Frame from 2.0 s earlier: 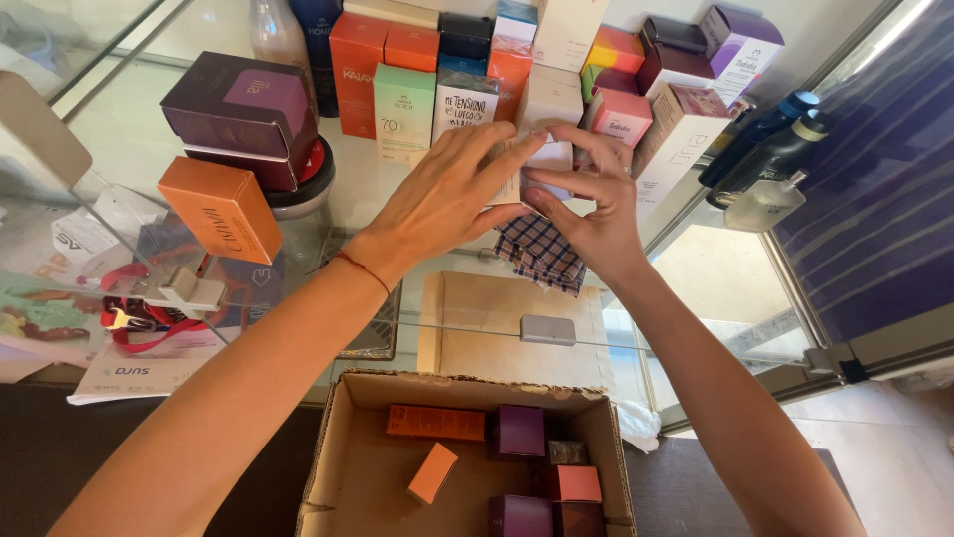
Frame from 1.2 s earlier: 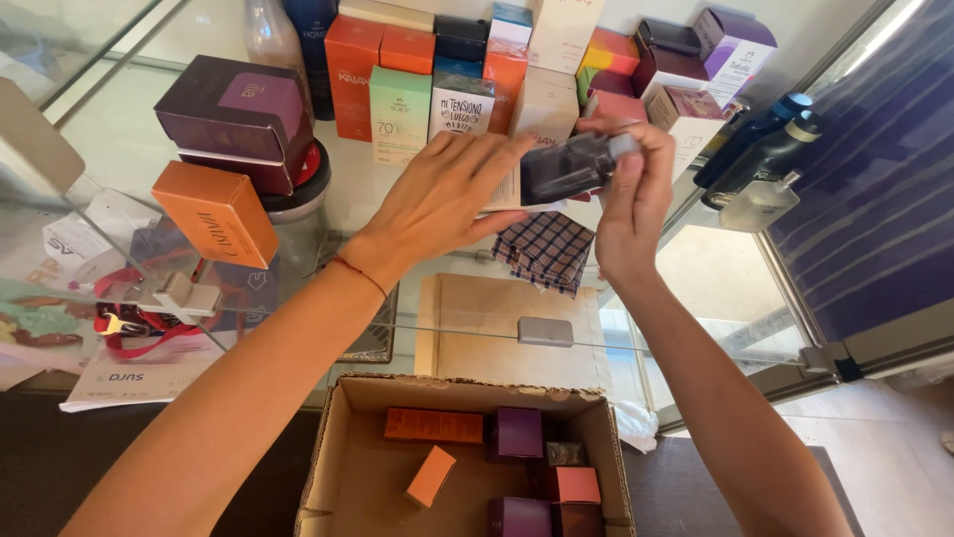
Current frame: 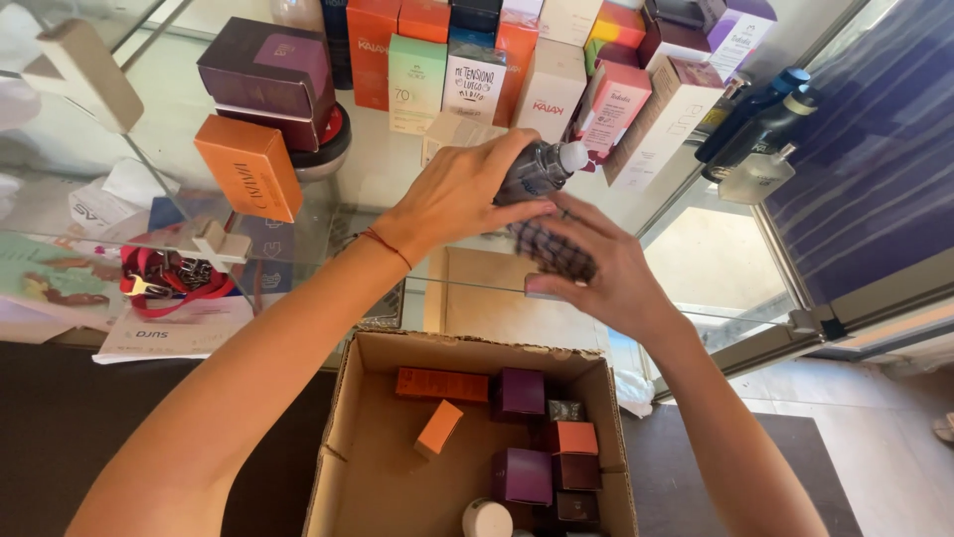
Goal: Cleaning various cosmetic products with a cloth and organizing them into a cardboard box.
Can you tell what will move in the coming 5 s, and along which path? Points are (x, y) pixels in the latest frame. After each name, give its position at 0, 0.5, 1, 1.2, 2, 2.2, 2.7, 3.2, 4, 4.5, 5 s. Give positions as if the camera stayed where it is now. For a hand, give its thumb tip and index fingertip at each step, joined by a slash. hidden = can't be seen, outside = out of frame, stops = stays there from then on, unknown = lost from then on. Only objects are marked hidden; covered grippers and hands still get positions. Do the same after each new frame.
dark perfume bottle with grey cap: (534, 172) (544, 177) (560, 159) (562, 166) (557, 160) (557, 163) (552, 149) (542, 152) hidden hidden (535, 157)
plaid cloth: (555, 249) (621, 248) (569, 240) (570, 236) (570, 236) (570, 236) (570, 236) (571, 273) (533, 137) (554, 125) (574, 137)
left hand: (547, 204)/(536, 144) (563, 207)/(550, 159) (582, 192)/(574, 142) (579, 194)/(574, 145) (569, 191)/(565, 140) (570, 192)/(566, 141) (564, 157)/(565, 137) (560, 146)/(568, 149) (506, 76)/(552, 88) (533, 56)/(571, 85) (549, 93)/(582, 125)
right hand: (524, 291)/(536, 226) (619, 252)/(607, 235) (567, 266)/(551, 244) (592, 246)/(574, 223) (623, 213)/(606, 197) (647, 228)/(627, 207) (665, 274)/(640, 255) (606, 300)/(570, 273) (533, 198)/(526, 133) (551, 173)/(538, 157) (571, 163)/(572, 159)

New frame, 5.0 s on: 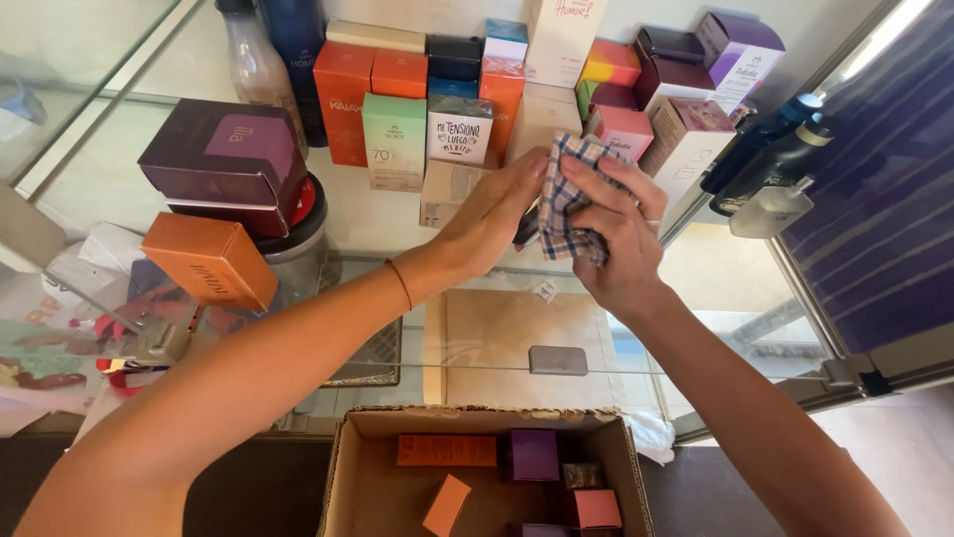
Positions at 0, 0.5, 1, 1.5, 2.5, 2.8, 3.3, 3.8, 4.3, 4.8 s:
cream Kaiak perfume box: (452, 191) (452, 191) (452, 191) (452, 191) (452, 191) (452, 191) (452, 191) (452, 191) (481, 196) (503, 199)
dark perfume bottle with grey cap: (531, 221) (548, 154) (553, 159) (547, 179) (543, 199) (542, 220) (527, 160) (563, 180) (556, 157) (556, 198)
plaid cloth: (572, 198) (598, 209) (602, 213) (606, 212) (598, 210) (600, 215) (618, 205) (617, 170) (546, 242) (520, 296)
left hand: (542, 155)/(580, 182) (570, 179)/(554, 149) (566, 172)/(571, 142) (560, 170)/(572, 125) (571, 206)/(586, 196) (570, 185)/(568, 229) (514, 107)/(573, 149) (588, 226)/(584, 141) (582, 210)/(561, 116) (573, 201)/(565, 154)
right hand: (571, 227)/(572, 219) (602, 210)/(597, 227) (606, 216)/(602, 235) (600, 206)/(605, 228) (571, 221)/(592, 221) (572, 234)/(589, 228) (597, 210)/(607, 201) (619, 185)/(602, 147) (563, 213)/(564, 240) (535, 228)/(572, 168)

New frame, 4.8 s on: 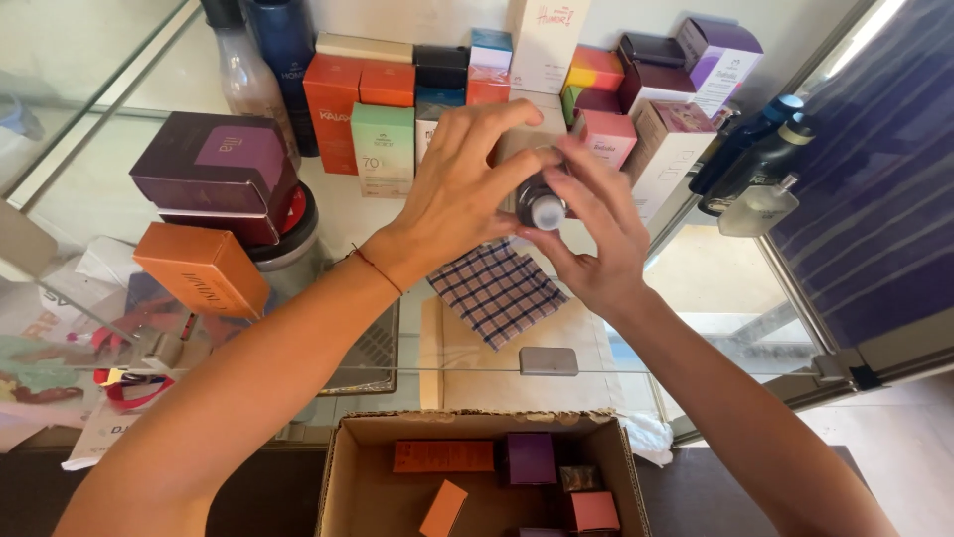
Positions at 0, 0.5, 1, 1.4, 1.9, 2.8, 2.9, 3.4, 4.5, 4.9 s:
cream Kaiak perfume box: (486, 200) (504, 205) (503, 213) (516, 198) (518, 202) (522, 202) (522, 203) (521, 196) (528, 184) (529, 179)
dark perfume bottle with grey cap: (540, 200) (581, 176) (585, 181) (595, 174) (591, 184) (597, 182) (597, 184) (575, 182) (549, 179) hidden
left hand: (558, 203)/(547, 157) (518, 252)/(524, 172) (508, 263)/(520, 196) (537, 251)/(539, 169) (547, 238)/(559, 164) (557, 241)/(568, 164) (559, 239)/(569, 157) (560, 229)/(569, 154) (556, 210)/(563, 151) (553, 207)/(557, 138)
right hand: (520, 230)/(553, 170) (577, 182)/(649, 132) (584, 166)/(645, 159) (605, 160)/(663, 163) (593, 169)/(659, 156) (624, 153)/(675, 145) (631, 153)/(676, 145) (607, 165)/(604, 146) (564, 183)/(577, 182) (575, 178)/(581, 159)

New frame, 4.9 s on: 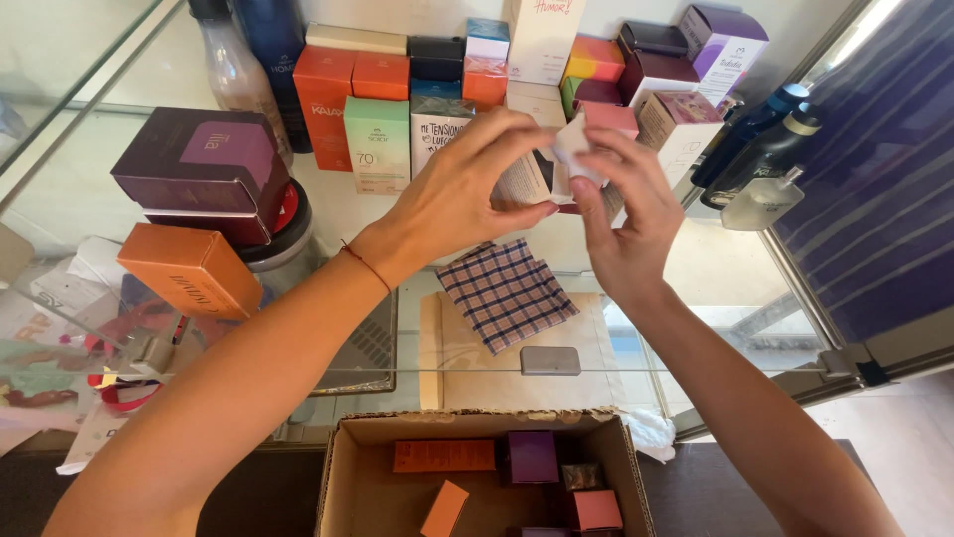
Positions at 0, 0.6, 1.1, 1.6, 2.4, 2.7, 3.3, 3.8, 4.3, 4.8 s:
cream Kaiak perfume box: (528, 176) (524, 174) (520, 170) (523, 200) (550, 213) (513, 206) (479, 134) (541, 182) (511, 156) (525, 189)
plaid cloth: (505, 292) (505, 292) (505, 292) (493, 386) (567, 240) (541, 190) (528, 244) (545, 223) (581, 203) (575, 181)
left hand: (552, 203)/(556, 133) (555, 210)/(554, 111) (551, 197)/(537, 151) (554, 205)/(523, 163) (563, 245)/(541, 165) (492, 144)/(550, 144) (491, 103)/(506, 104) (527, 144)/(573, 196) (512, 113)/(537, 136) (558, 190)/(547, 143)
right hand: (575, 174)/(582, 154) (545, 200)/(548, 173) (559, 228)/(560, 215) (502, 417)/(473, 374) (616, 277)/(543, 216) (567, 229)/(518, 179) (506, 264)/(501, 257) (543, 264)/(507, 227) (571, 234)/(561, 196) (582, 214)/(564, 151)

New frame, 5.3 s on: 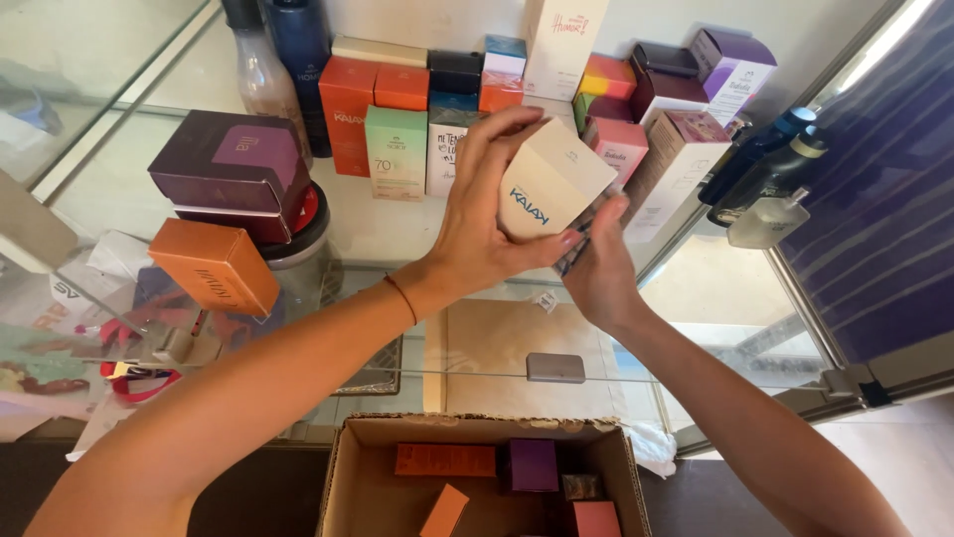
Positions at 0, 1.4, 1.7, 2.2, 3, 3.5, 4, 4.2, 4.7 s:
cream Kaiak perfume box: (552, 186) (534, 186) (562, 152) (565, 72) (561, 63) (559, 61) (562, 82) stops
plaid cloth: (578, 242) (495, 302) stops
left hand: (583, 231)/(549, 125) (562, 209)/(535, 126) (567, 201)/(510, 74) (529, 168)/(521, 102) (522, 170)/(529, 129) (531, 178)/(529, 115) (548, 180)/(556, 143) (551, 197)/(561, 174) (541, 215)/(550, 190)
right hand: (623, 179)/(541, 144) (513, 235)/(571, 179) (546, 197)/(588, 141) (550, 111)/(566, 79) (549, 99)/(610, 28) (549, 93)/(614, 21) (566, 374)/(577, 367) (499, 497)/(487, 474) (473, 518)/(451, 499)

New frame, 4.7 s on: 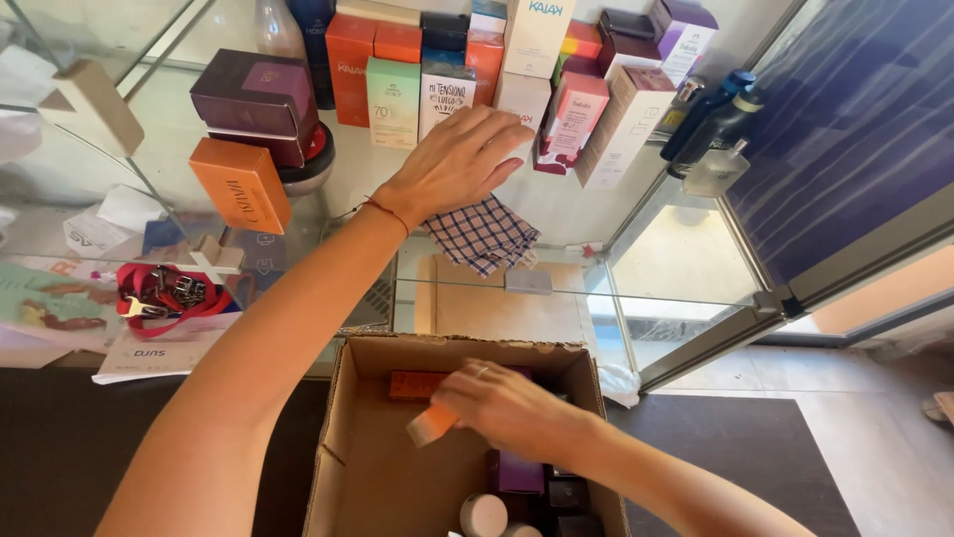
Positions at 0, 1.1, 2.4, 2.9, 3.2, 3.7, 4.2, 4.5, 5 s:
plaid cloth: (481, 234) (481, 234) (481, 234) (481, 234) (481, 234) (481, 234) (481, 234) (481, 234) (452, 300)
small light orange box: (434, 422) (480, 159) (472, 137) (473, 136) (481, 127) (445, 86) (482, 159) (479, 169) (479, 169)
white bottle with orange cap: hidden hidden hidden hidden hidden (519, 141) (550, 123) (498, 129) (479, 111)
left hand: (519, 159)/(526, 135) (499, 177)/(504, 125) (491, 162)/(494, 124) (488, 162)/(502, 100) (481, 121)/(517, 102) (481, 108)/(510, 113) (498, 195)/(503, 106) (497, 156)/(498, 105) (490, 129)/(489, 87)
right hand: (459, 419)/(440, 403) (482, 158)/(489, 142) (505, 157)/(491, 154) (516, 143)/(496, 136) (492, 147)/(492, 141) (492, 153)/(497, 136) (560, 109)/(564, 124) (515, 137)/(522, 123) (453, 322)/(443, 273)

